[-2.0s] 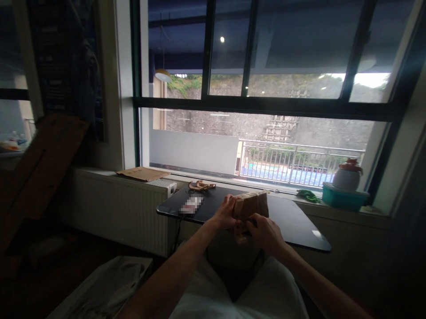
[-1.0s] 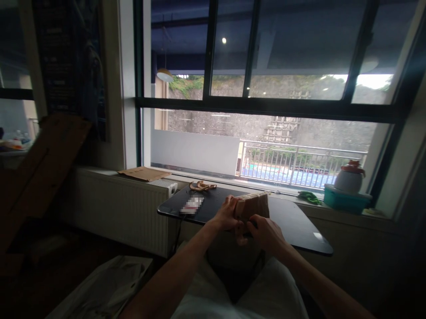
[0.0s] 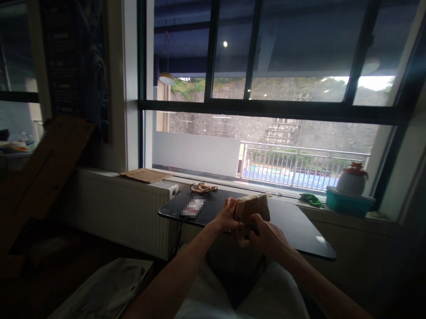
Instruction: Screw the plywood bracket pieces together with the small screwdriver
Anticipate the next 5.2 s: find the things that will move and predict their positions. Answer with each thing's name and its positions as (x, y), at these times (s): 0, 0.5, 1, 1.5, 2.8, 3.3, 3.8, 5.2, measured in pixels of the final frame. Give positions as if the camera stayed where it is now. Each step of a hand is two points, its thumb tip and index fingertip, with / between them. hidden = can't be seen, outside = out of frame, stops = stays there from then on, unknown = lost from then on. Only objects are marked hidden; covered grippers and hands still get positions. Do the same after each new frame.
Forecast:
brown tape-wrapped block: (252, 209) (252, 210) (253, 210) (251, 208) (252, 208) (251, 206) (245, 220) (245, 212)
curved plywood bracket assembly: (240, 230) (239, 231) (240, 231) (239, 229) (240, 230) (240, 228) (242, 222) (245, 217)
small black-handled screwdriver: (248, 236) (247, 237) (249, 237) (247, 235) (248, 236) (248, 233) (240, 210) (245, 203)
left hand: (242, 227)/(243, 202) (242, 227)/(243, 203) (242, 230)/(244, 203) (241, 225)/(241, 203) (241, 227)/(242, 202) (241, 226)/(241, 203) (238, 231)/(234, 218) (242, 226)/(239, 209)
right hand: (251, 229)/(250, 223) (252, 227)/(250, 228) (257, 228)/(251, 223) (250, 226)/(249, 226) (253, 225)/(251, 220) (249, 215)/(249, 221) (237, 205)/(237, 204) (247, 199)/(246, 200)

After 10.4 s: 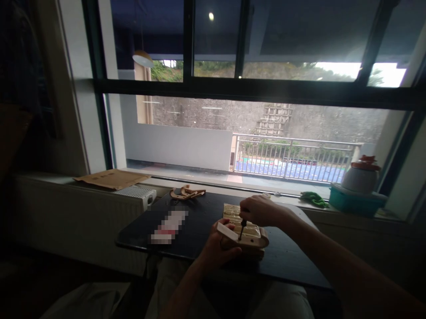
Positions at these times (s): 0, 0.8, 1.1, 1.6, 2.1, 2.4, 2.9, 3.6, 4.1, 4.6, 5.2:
brown tape-wrapped block: (242, 230) (243, 231) (243, 231) (242, 231) (243, 232) (243, 232) (243, 230) (252, 233) (236, 211) stops
curved plywood bracket assembly: (242, 238) (242, 240) (242, 238) (241, 239) (242, 240) (243, 241) (242, 240) (237, 225) (225, 229) (222, 227) (219, 223)
small black-handled screwdriver: (243, 225) (245, 226) (243, 226) (241, 227) (242, 227) (242, 226) (247, 231) (249, 222) (237, 235) (237, 232) (231, 233)
left hand: (238, 252)/(234, 229) (239, 253)/(234, 229) (238, 251)/(234, 228) (239, 252)/(235, 229) (239, 253)/(235, 228) (239, 254)/(234, 229) (241, 255)/(237, 230) (242, 229)/(237, 213) (228, 230)/(213, 201) (226, 229)/(216, 205) (225, 222)/(219, 209)
right hand: (242, 214)/(245, 218) (243, 214)/(248, 220) (244, 218)/(243, 219) (240, 214)/(245, 218) (245, 219)/(245, 224) (239, 214)/(246, 220) (247, 224)/(249, 230) (249, 216)/(249, 223) (242, 236)/(235, 232) (241, 239)/(237, 228) (233, 239)/(230, 227)

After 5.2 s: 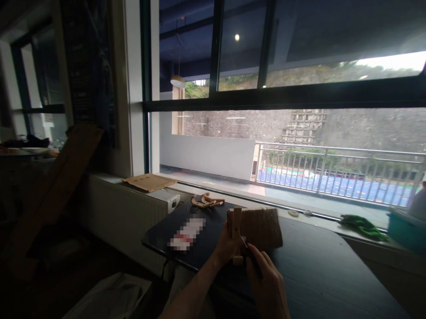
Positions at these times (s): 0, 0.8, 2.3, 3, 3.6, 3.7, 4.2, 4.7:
curved plywood bracket assembly: (236, 237) (239, 247) (244, 250) stops
small black-handled screwdriver: (249, 252) (249, 251) (259, 253) (260, 253) (258, 251) (258, 251) (264, 257) (260, 253)
left hand: (243, 238)/(237, 222) (248, 243)/(238, 224) (247, 249)/(242, 228) stops
right hand: (251, 259)/(247, 245) (263, 263)/(247, 246) (257, 253)/(254, 253) (263, 254)/(259, 252) (271, 263)/(259, 256) (267, 263)/(259, 256) (269, 266)/(260, 250) (264, 254)/(261, 259)

